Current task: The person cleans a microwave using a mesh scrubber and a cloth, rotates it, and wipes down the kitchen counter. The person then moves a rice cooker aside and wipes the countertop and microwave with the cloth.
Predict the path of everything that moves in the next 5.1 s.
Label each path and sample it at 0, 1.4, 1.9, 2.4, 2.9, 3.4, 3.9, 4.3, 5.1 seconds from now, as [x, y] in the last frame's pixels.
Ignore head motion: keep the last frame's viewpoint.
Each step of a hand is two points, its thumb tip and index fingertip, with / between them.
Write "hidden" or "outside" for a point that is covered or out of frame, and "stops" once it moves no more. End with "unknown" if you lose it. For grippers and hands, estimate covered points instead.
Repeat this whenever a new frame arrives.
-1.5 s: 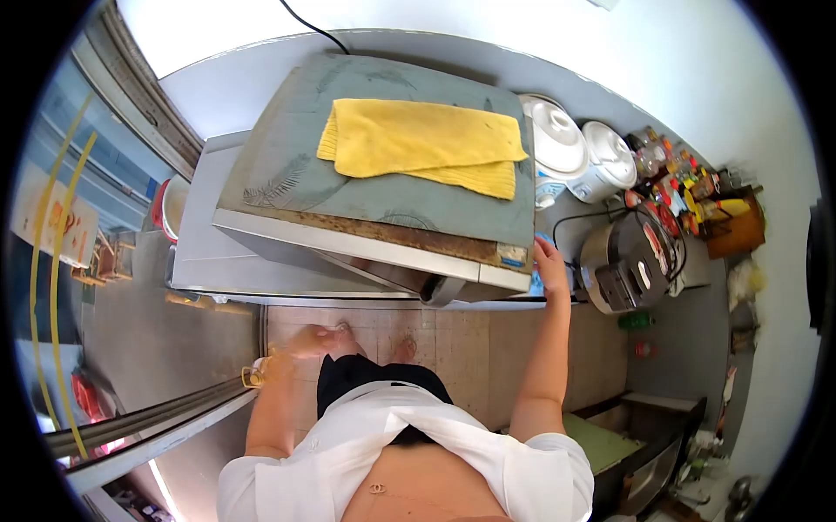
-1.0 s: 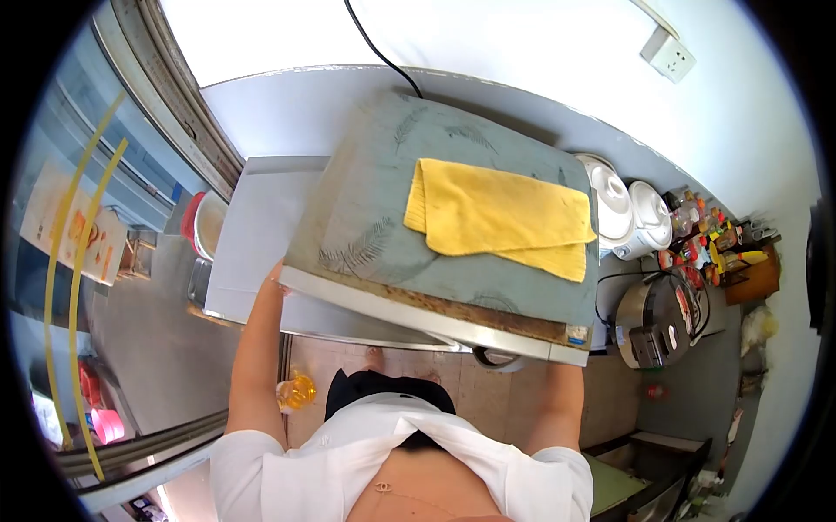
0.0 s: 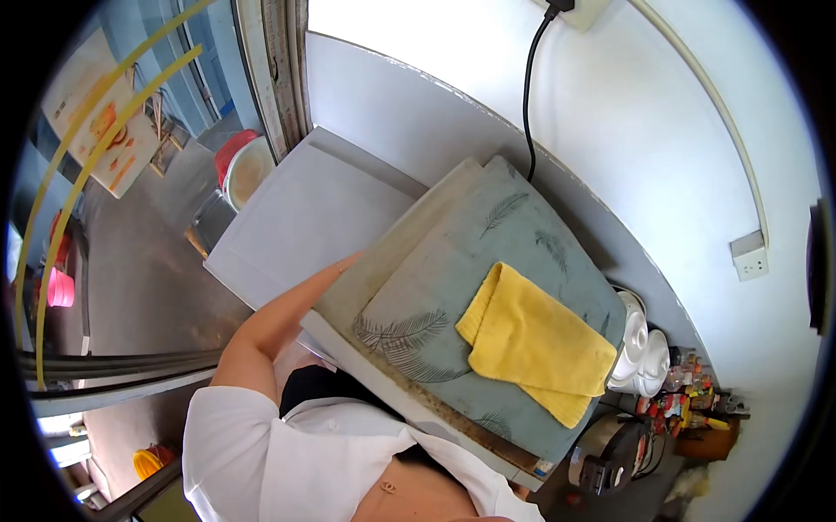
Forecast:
silver microwave with cloth-covered top: [477, 320] [452, 274] [451, 277] [473, 305] [482, 319] [482, 319] [488, 323] [495, 320] [493, 344]
left hand: [372, 238]/[380, 241] [262, 278]/[273, 279] [256, 276]/[267, 276] [273, 244]/[289, 239] [344, 427]/[293, 411] [302, 363]/[306, 345] [314, 345]/[338, 326] [315, 344]/[342, 324] [535, 437]/[528, 427]

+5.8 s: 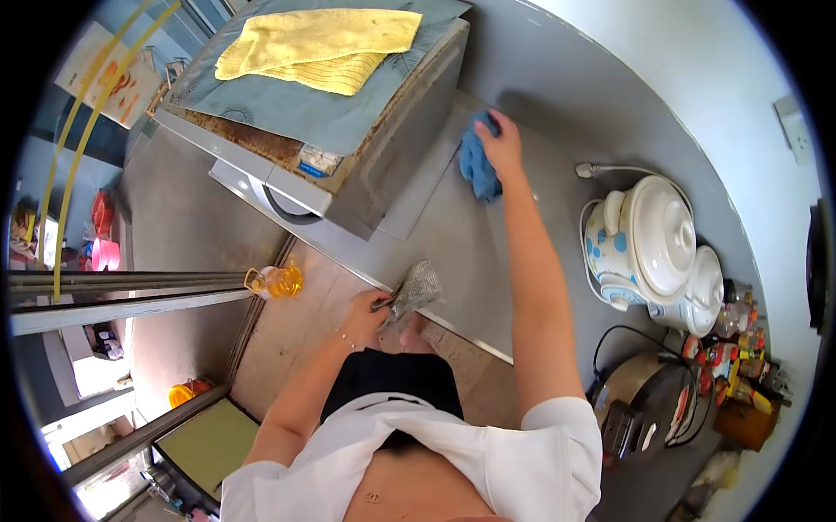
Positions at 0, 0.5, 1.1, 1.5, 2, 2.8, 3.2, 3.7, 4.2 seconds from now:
blue cloth: [479, 159] [438, 192] [478, 249] [506, 246] [506, 246] [506, 246] [488, 178] [480, 123] [492, 205]
gray mesh scrubber: [414, 291] [398, 291] [382, 315] [398, 263] [410, 235] [394, 276] [406, 290] [412, 270] [447, 195]
left hand: [389, 310]/[389, 297] [367, 298]/[371, 279] [356, 316]/[362, 299] [400, 303]/[406, 282] [370, 317]/[373, 297] [391, 283]/[390, 276] [399, 300]/[397, 294] [407, 278]/[406, 274] [452, 218]/[448, 201]
right hand: [474, 125]/[489, 113] [405, 221]/[402, 200] [468, 253]/[468, 239] [400, 257]/[405, 237] [384, 243]/[380, 231] [424, 247]/[438, 228] [495, 141]/[509, 135] [460, 116]/[461, 105] [458, 186]/[453, 179]

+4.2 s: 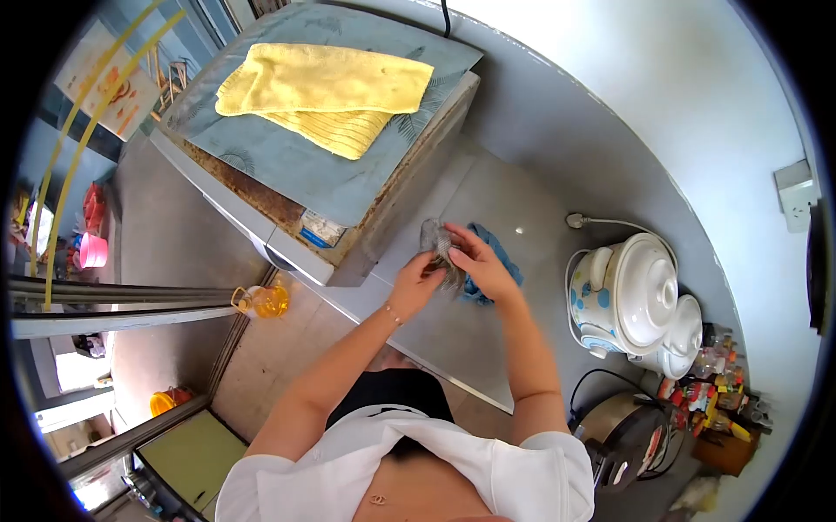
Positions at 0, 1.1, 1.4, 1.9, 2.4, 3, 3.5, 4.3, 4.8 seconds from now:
blue cloth: [491, 264] [491, 264] [491, 264] [475, 255] [499, 168] [550, 123] [513, 163] [479, 186] [416, 339]
gray mesh scrubber: [441, 251] [467, 169] [486, 188] [430, 287] [425, 303] [408, 316] [441, 300] [401, 334] [365, 354]
right hand: [453, 245]/[448, 235] [471, 176]/[466, 162] [491, 175]/[491, 170] [477, 264]/[483, 243] [460, 152]/[454, 139] [555, 144]/[554, 124] [510, 176]/[500, 166] [478, 196]/[472, 188] [445, 339]/[442, 330]

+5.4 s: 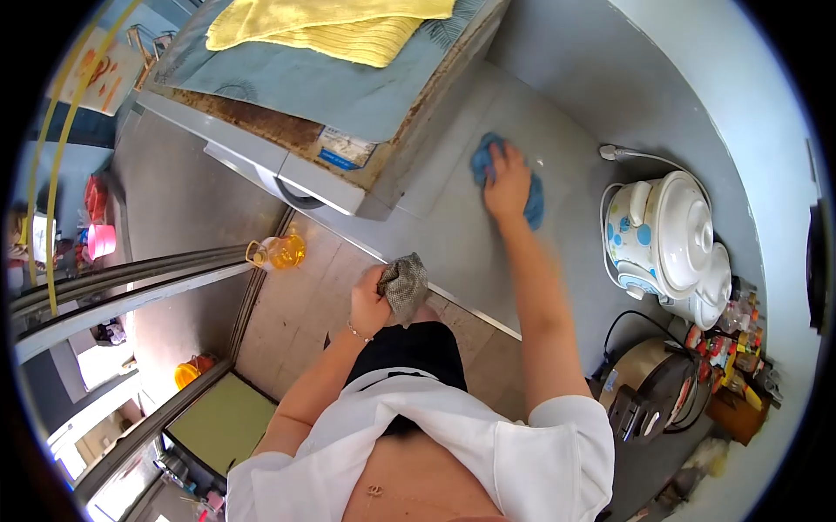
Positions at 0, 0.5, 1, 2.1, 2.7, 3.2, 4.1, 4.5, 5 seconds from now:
blue cloth: [506, 176] [477, 158] [382, 250] [209, 213] [365, 237] [524, 306] [590, 168] [509, 204] [493, 346]
gray mesh scrubber: [405, 286] [331, 294] [280, 284] [229, 300] [267, 289] [354, 311] [437, 304] [415, 311] [402, 310]
left hand: [396, 284]/[394, 269] [324, 291]/[323, 276] [273, 282]/[274, 268] [225, 300]/[221, 290] [260, 286]/[260, 270] [347, 307]/[351, 292] [431, 302]/[429, 286] [405, 308]/[407, 294] [391, 303]/[399, 289]
right hand: [487, 170]/[493, 148] [460, 151]/[462, 131] [363, 261]/[369, 237] [226, 202]/[225, 186] [365, 255]/[368, 228] [516, 326]/[538, 313] [565, 160]/[573, 144] [482, 226]/[478, 208] [485, 364]/[485, 353]

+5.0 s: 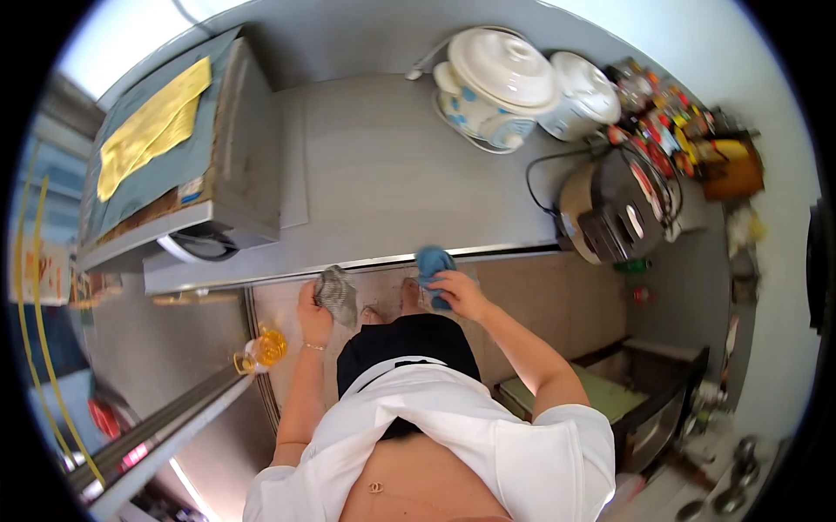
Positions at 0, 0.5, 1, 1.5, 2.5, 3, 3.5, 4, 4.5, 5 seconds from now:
blue cloth: [435, 273] [526, 261] [635, 288] [674, 212] [592, 255] [501, 291] [550, 220] [518, 202] [435, 204] [419, 196]
gray mesh scrubber: [337, 295] [484, 247] [650, 275] [674, 190] [599, 228] [495, 256] [544, 197] [511, 227] [418, 225] [401, 217]
dark brown rice cooker: [617, 205] [617, 205] [617, 205] [622, 202] [495, 192] [416, 157] [416, 156] [407, 148] [372, 113] [366, 106]
left hand: [325, 295]/[322, 280] [479, 247]/[479, 233] [602, 274]/[584, 232] [619, 235]/[586, 230] [409, 184]/[410, 202] [325, 102]/[330, 126] [341, 214]/[344, 212] [386, 212]/[361, 209] [360, 174]/[318, 167] [347, 165]/[307, 150]
right hand: [442, 292]/[432, 282] [535, 250]/[530, 233] [656, 278]/[654, 263] [680, 182]/[676, 182] [609, 221]/[589, 209] [513, 253]/[505, 220] [558, 195]/[544, 163] [519, 222]/[499, 175] [425, 218]/[446, 163] [408, 211]/[431, 156]

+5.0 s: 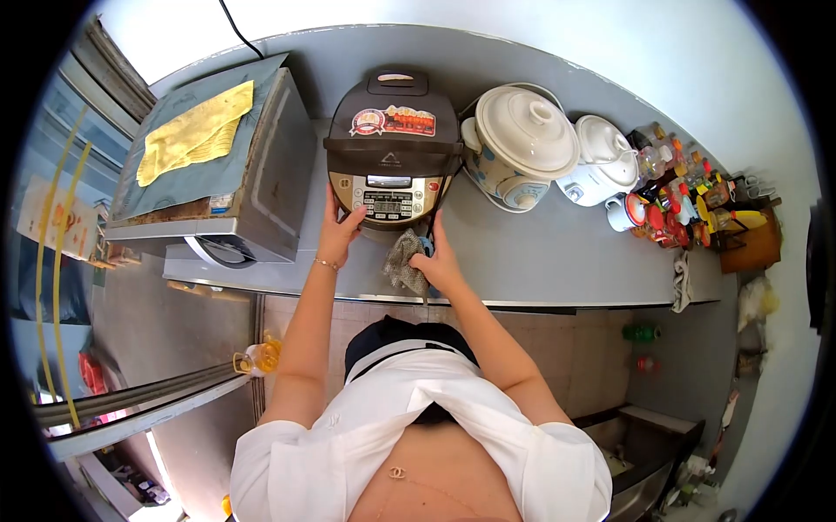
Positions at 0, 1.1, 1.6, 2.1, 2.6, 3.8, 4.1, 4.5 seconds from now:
blue cloth: [426, 245] [614, 279] [613, 242] [471, 284] [479, 301] [474, 240] [536, 285] [374, 289]
gray mesh scrubber: [406, 262] [471, 282] [475, 294] [446, 293] [371, 331] [406, 331] [367, 341] [285, 355]
left hand: [363, 207]/[331, 185] [468, 271]/[467, 267] [469, 282]/[468, 278] [434, 286]/[435, 283] [357, 328]/[362, 317] [391, 328]/[395, 318] [351, 338]/[356, 329] [273, 355]/[279, 345]
right hand: [413, 258]/[443, 210] [637, 264]/[630, 257] [600, 248]/[611, 234] [462, 311]/[456, 289] [500, 293]/[481, 279] [471, 260]/[464, 241] [529, 296]/[531, 276] [369, 312]/[360, 290]

